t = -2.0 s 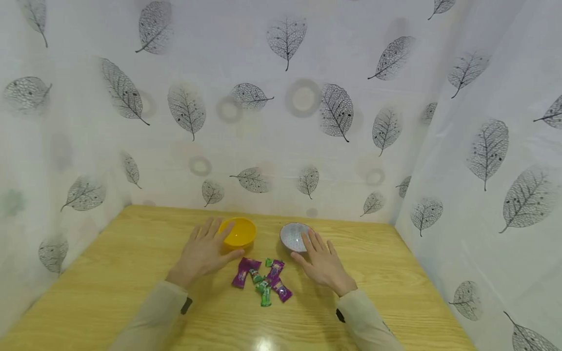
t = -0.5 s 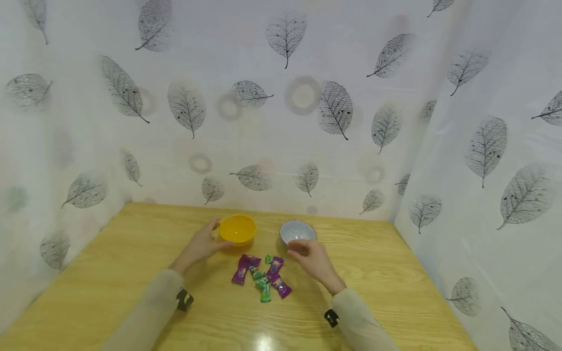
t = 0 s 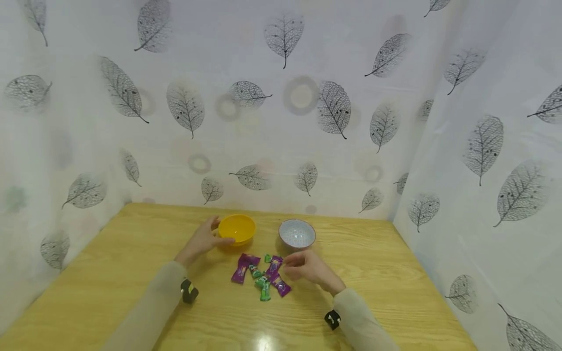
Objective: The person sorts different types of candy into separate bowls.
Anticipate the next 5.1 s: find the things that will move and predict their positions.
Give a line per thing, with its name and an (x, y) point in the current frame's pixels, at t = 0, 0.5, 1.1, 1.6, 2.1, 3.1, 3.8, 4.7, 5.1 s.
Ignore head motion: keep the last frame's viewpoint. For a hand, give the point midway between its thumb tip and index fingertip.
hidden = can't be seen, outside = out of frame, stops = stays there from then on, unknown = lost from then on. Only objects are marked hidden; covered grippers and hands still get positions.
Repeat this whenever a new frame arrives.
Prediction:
purple wrapped candy: (281, 286) (281, 286) (278, 287) (274, 286) (278, 284) (268, 265) (259, 245) (248, 229) (246, 228)
right hand: (284, 267) (281, 282) (283, 291) (275, 290) (278, 289) (275, 264) (266, 245) (255, 230) (252, 229)

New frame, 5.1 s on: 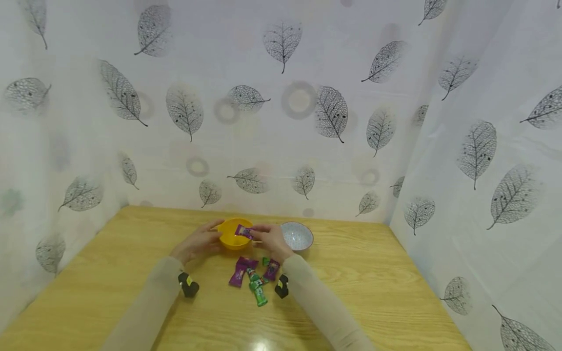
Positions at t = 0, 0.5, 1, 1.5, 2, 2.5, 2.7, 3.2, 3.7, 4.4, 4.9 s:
purple wrapped candy: (271, 270) (271, 270) (271, 270) (271, 270) (271, 270) (274, 277) (275, 277) (277, 275) (272, 270) (269, 261) (262, 256)
right hand: (250, 231) (251, 232) (256, 238) (268, 253) (273, 262) (276, 274) (277, 278) (278, 279) (276, 274) (272, 264) (265, 258)

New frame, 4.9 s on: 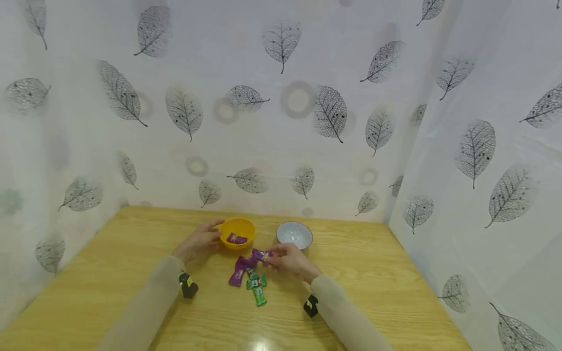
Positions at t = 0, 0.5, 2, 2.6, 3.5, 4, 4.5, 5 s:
purple wrapped candy: (262, 255) (258, 242) (240, 239) stops
right hand: (265, 258) (261, 244) (252, 237) (253, 248) (247, 263) (249, 265) (250, 263) (247, 259)

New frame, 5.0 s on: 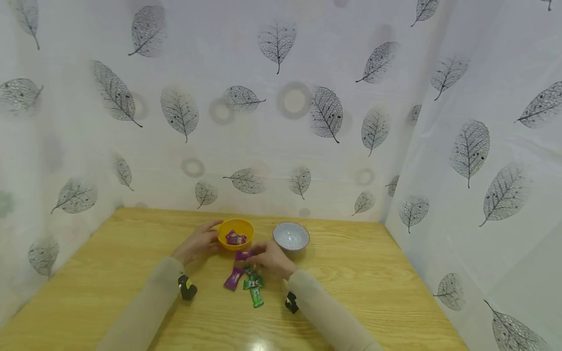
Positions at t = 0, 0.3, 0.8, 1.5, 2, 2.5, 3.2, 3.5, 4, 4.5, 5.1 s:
purple wrapped candy: (243, 255) (244, 251) (240, 242) (244, 233) (243, 231) (237, 238) stops
right hand: (244, 260) (243, 255) (242, 245) (243, 234) (242, 232) (242, 228) (244, 236) (238, 247) (234, 272) (232, 278) (236, 281)

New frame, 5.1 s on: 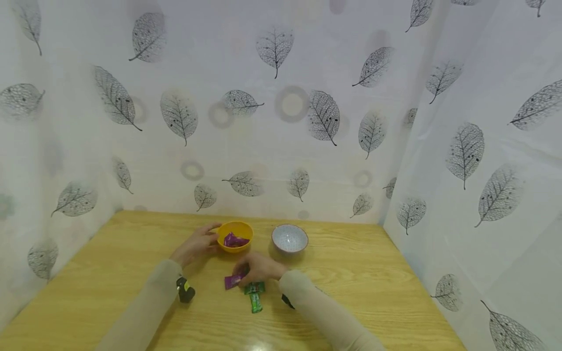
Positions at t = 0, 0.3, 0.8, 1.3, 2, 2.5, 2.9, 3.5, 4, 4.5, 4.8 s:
purple wrapped candy: (234, 281) (235, 274) (237, 253) (238, 235) (237, 240) (237, 240) (237, 240) (237, 240) (237, 240) hidden hidden
left hand: (219, 231) (218, 231) (219, 230) (219, 230) (219, 230) (219, 230) (219, 229) (216, 222) (226, 226) (238, 237) (243, 242)
right hand: (235, 283) (237, 276) (238, 256) (240, 238) (241, 233) (247, 231) (253, 232) (268, 235) (281, 233) (293, 231) (295, 235)

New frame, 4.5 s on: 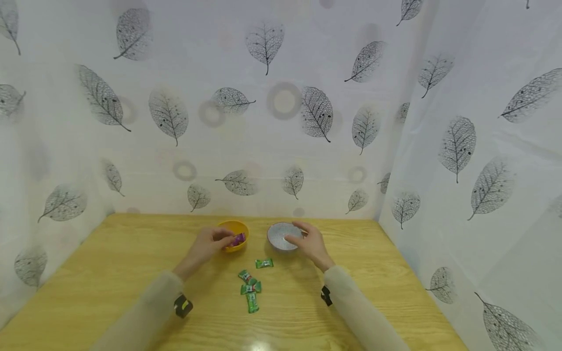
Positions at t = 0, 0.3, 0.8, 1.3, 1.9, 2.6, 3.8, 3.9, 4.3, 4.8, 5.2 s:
green wrapped candy: (245, 276) (245, 276) (245, 276) (245, 276) (245, 276) (246, 277) (255, 268) (258, 263) (268, 243) (276, 238) (284, 243)
left hand: (233, 238) (238, 243) (241, 252) (243, 255) (244, 266) (246, 278) (250, 268) (253, 262) (262, 244) (270, 239) (270, 239)
right hand: (288, 230) (290, 234) (292, 238) (294, 237) stops

